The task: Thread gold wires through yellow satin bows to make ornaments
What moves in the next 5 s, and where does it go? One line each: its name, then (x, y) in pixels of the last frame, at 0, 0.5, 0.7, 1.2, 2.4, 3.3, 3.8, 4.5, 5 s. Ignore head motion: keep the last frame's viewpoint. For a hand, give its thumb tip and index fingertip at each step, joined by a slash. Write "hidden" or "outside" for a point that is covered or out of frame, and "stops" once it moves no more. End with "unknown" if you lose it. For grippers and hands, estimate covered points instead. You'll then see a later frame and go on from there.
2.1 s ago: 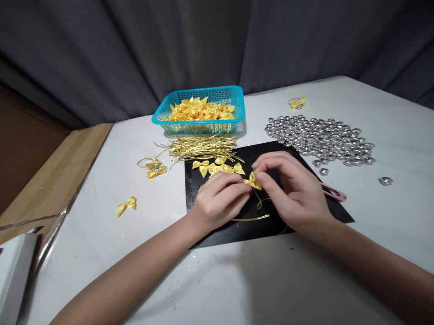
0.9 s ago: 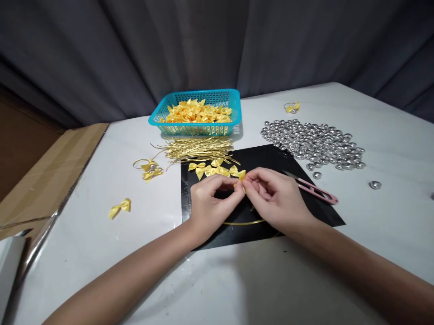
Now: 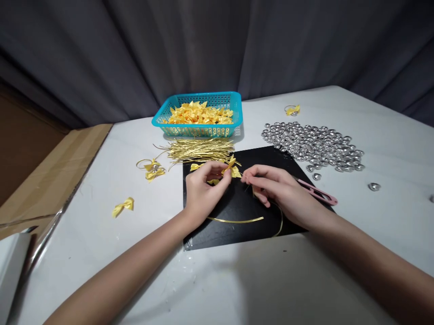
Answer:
yellow satin bow: (231, 167) (217, 170) (211, 178) (218, 194) (227, 199) (227, 203) stops
thin gold wire: (279, 215) (267, 199) (229, 194) (235, 191) (237, 200) (233, 194) stops
left hand: (231, 173)/(230, 171) (216, 175)/(218, 178) (207, 181)/(208, 185) (218, 198)/(215, 199) (227, 200)/(228, 198) (226, 202)/(227, 203) stops
right hand: (247, 175)/(247, 182) (245, 177)/(247, 189) (241, 201)/(243, 216) (240, 190)/(240, 179) (244, 197)/(236, 198) (244, 203)/(233, 204) stops

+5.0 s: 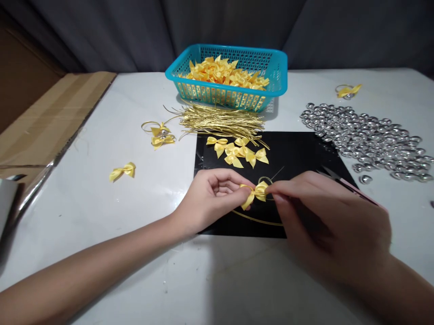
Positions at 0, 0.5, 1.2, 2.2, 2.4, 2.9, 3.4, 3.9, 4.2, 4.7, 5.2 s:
yellow satin bow: (254, 192) (255, 192) (250, 187) (250, 188) (250, 189) (252, 193) (257, 184) (256, 186) (252, 184) (258, 190) (266, 209)
thin gold wire: (268, 180) (268, 180) (260, 186) (259, 193) (259, 194) (260, 193) (258, 200) (258, 201) (263, 192) (279, 196) (263, 184)
left hand: (253, 193)/(256, 192) (254, 190)/(256, 193) (251, 191)/(251, 185) (252, 195)/(264, 186) (252, 195)/(265, 185) (257, 199)/(267, 190) (255, 191)/(254, 168) (252, 183)/(247, 186) (253, 179)/(243, 179) (257, 191)/(254, 187) (265, 214)/(275, 211)
right hand: (283, 196)/(268, 197) (280, 197)/(273, 207) (272, 197)/(263, 198) (273, 195)/(263, 195) (273, 198)/(266, 200) (268, 201)/(266, 208) (264, 195)/(261, 196) (266, 198)/(265, 197) (276, 195)/(271, 192) (291, 178)/(287, 183) (269, 182)/(268, 191)

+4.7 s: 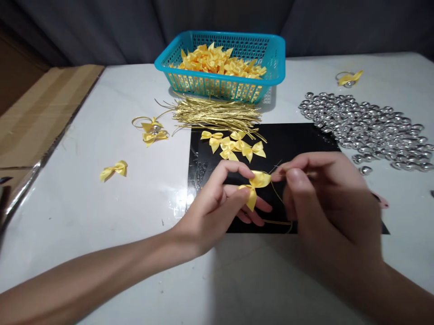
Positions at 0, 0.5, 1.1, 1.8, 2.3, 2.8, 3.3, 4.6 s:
yellow satin bow: (254, 186) (263, 205) (254, 203) (254, 204) stops
thin gold wire: (276, 191) (259, 179) (278, 198) (263, 183) stops
left hand: (252, 187)/(250, 183) (262, 210)/(272, 207) (258, 213)/(265, 197) (258, 214)/(264, 201) (257, 213)/(263, 200) (257, 212)/(264, 200) (254, 211)/(265, 204) (253, 212)/(266, 205)
right hand: (288, 173)/(284, 178) (265, 177)/(265, 186) (282, 193)/(275, 198) (278, 206)/(274, 216) (279, 205)/(269, 213) (278, 206)/(269, 213) (284, 212)/(264, 223) (284, 208)/(257, 212)

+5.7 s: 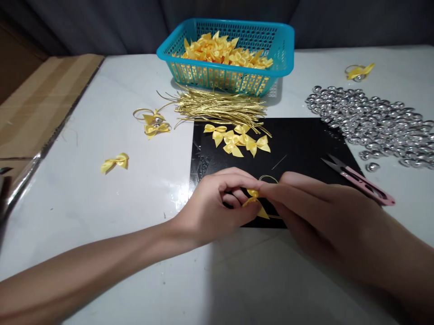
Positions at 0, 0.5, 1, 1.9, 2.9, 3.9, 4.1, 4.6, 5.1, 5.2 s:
yellow satin bow: (255, 200) (255, 199) (256, 200) (255, 201) (244, 193) (247, 189) stops
thin gold wire: (268, 177) (268, 176) (268, 177) (267, 176) (264, 177) (261, 182) stops
left hand: (257, 207)/(270, 200) (256, 207)/(269, 200) (258, 208)/(271, 201) (254, 205)/(267, 200) (244, 195)/(267, 186) (245, 189)/(268, 179) (247, 191)/(267, 179) stops
right hand: (290, 206)/(263, 207) (291, 205)/(259, 206) (291, 208)/(265, 210) (287, 204)/(264, 211) (259, 198)/(256, 208) (258, 192)/(260, 204) (261, 192)/(261, 205) stops

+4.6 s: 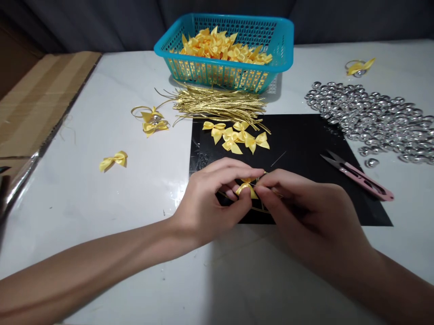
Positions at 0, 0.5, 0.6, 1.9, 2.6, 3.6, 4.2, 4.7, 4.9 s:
yellow satin bow: (246, 187) (246, 187) (246, 187) (244, 187) (244, 189) (251, 180) (265, 195) (265, 193) (268, 187)
thin gold wire: (259, 181) (259, 181) (259, 181) (263, 187) (271, 175) (265, 173) (259, 181) (245, 204) (249, 203)
left hand: (247, 189)/(267, 178) (246, 189)/(266, 178) (246, 189)/(265, 179) (248, 189)/(266, 174) (245, 189)/(269, 179) (240, 182)/(261, 168) (241, 218)/(255, 210) unknown
right hand: (259, 190)/(258, 204) (260, 191)/(260, 205) (260, 191)/(260, 205) (257, 192)/(253, 199) (256, 192)/(253, 210) (243, 188)/(248, 206) (258, 206)/(255, 214) (266, 201)/(267, 220) (267, 197)/(257, 202)

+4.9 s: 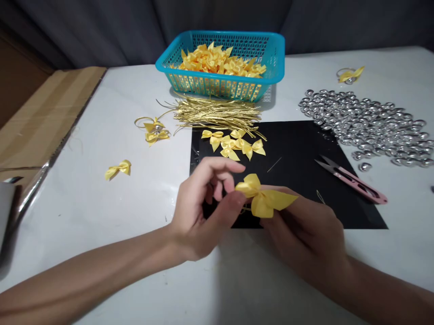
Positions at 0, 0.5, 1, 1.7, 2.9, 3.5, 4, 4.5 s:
yellow satin bow: (261, 194) (256, 197) (259, 199) (243, 186) (240, 188) (247, 190) (252, 192) (245, 181)
thin gold wire: (245, 209) hidden hidden (269, 193) (250, 210) (255, 211) (260, 214) (271, 190)
left hand: (244, 193)/(244, 178) (243, 193)/(237, 192) (251, 200)/(239, 201) (240, 192)/(226, 195) (243, 195)/(227, 203) (250, 198)/(254, 189) (246, 199)/(257, 204) (240, 186)/(246, 188)
right hand: (261, 203)/(252, 208) (256, 200)/(248, 210) (262, 201)/(251, 215) (277, 187)/(275, 165) (258, 196)/(252, 193) (260, 191)/(254, 196) (266, 197)/(264, 206) (288, 173)/(285, 185)

